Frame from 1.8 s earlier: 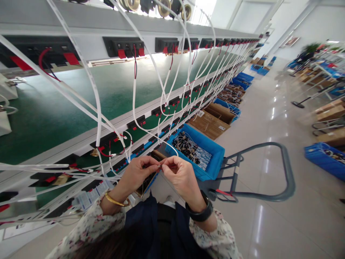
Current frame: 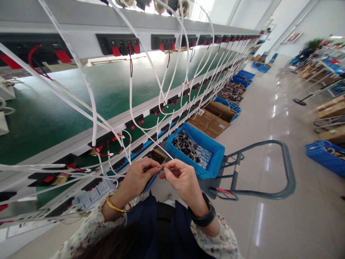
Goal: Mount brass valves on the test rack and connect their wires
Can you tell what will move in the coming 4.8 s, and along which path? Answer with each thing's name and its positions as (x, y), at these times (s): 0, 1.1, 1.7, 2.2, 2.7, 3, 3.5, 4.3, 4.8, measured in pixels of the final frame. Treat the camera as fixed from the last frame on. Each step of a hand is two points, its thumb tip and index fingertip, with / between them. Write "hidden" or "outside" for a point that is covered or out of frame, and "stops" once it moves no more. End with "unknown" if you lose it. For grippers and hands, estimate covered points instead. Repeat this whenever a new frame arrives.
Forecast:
right hand: (164, 169)/(163, 172) (166, 172)/(163, 174) (167, 173)/(165, 176) (167, 173)/(165, 177) (169, 175)/(167, 178) (169, 175)/(165, 178) (168, 174)/(167, 178) (168, 172)/(165, 175) (168, 174)/(163, 175)

